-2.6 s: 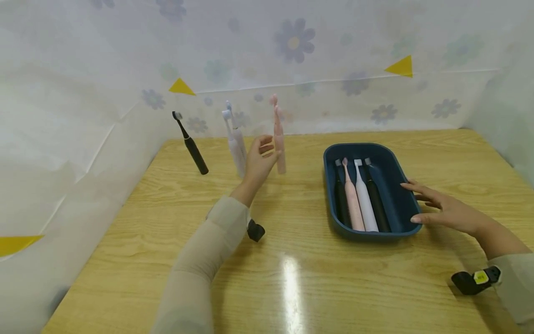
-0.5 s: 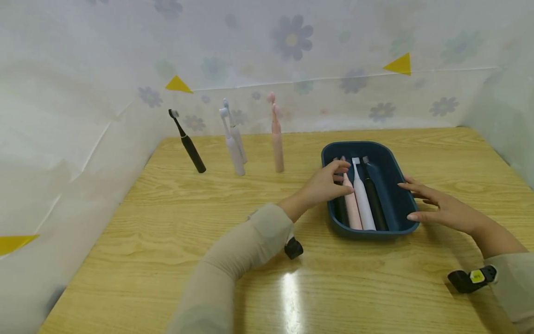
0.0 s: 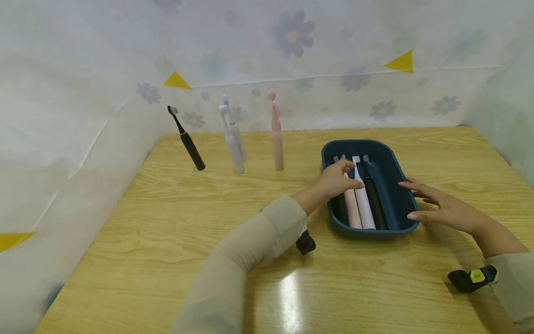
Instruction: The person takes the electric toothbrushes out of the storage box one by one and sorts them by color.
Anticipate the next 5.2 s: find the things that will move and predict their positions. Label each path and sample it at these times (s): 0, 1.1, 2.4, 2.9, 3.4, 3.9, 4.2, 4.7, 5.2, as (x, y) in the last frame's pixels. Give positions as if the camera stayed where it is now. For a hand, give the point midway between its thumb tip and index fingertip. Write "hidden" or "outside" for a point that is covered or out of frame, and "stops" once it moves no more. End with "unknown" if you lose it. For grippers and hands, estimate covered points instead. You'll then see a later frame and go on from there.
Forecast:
pink electric toothbrush: (350, 197) (350, 197) (354, 194) (357, 194) (359, 192) (360, 189) (359, 186) (357, 179) (352, 170)
left hand: (363, 175) (364, 163) (365, 162) (368, 175) (368, 173) (369, 171) (368, 166) (365, 156) (357, 146)

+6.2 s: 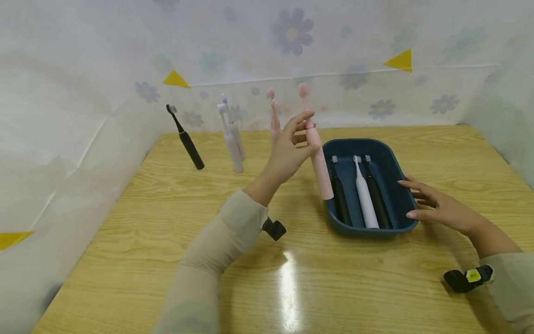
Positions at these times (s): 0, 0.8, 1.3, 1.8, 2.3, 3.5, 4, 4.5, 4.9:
pink electric toothbrush: (316, 151) (284, 153) (271, 154) (266, 150) (266, 147) stops
left hand: (319, 129) (283, 134) (272, 138) (267, 139) (270, 140) (267, 140) (263, 142) (274, 149) (290, 156)

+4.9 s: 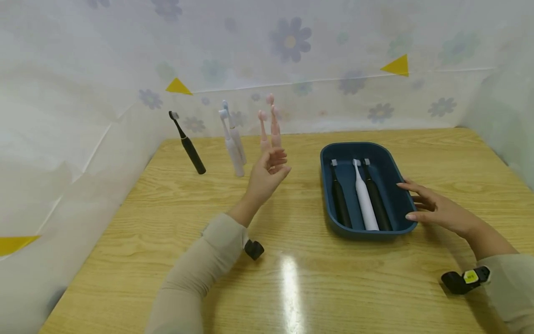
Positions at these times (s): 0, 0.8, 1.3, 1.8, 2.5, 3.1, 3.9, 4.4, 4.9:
left hand: (290, 159) (327, 171) (345, 172) (358, 170) (366, 177) (369, 184) (372, 188) (369, 191) (365, 195)

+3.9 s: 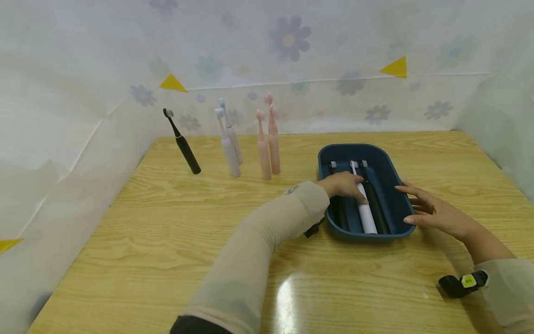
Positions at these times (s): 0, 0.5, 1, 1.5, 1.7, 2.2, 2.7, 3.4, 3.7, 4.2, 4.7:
white electric toothbrush: (362, 199) (359, 200) (354, 200) (353, 199) (355, 198) (357, 194) (358, 185) (354, 172) (342, 170) (311, 170) (278, 170)
left hand: (369, 190) (367, 193) (363, 197) (362, 195) (365, 193) (369, 189) (369, 174) (362, 156) (351, 152) (317, 152) (280, 153)

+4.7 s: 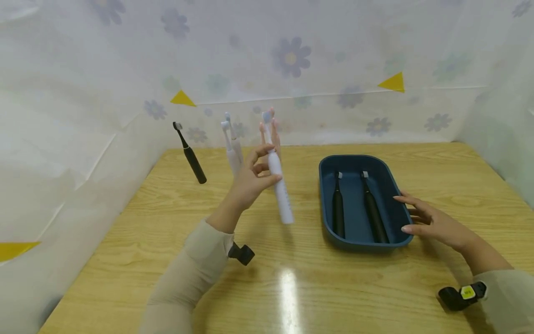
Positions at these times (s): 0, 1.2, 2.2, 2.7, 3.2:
white electric toothbrush: (279, 177) (228, 177) (219, 166) (219, 161) (220, 159)
left hand: (281, 161) (227, 166) (221, 160) stops

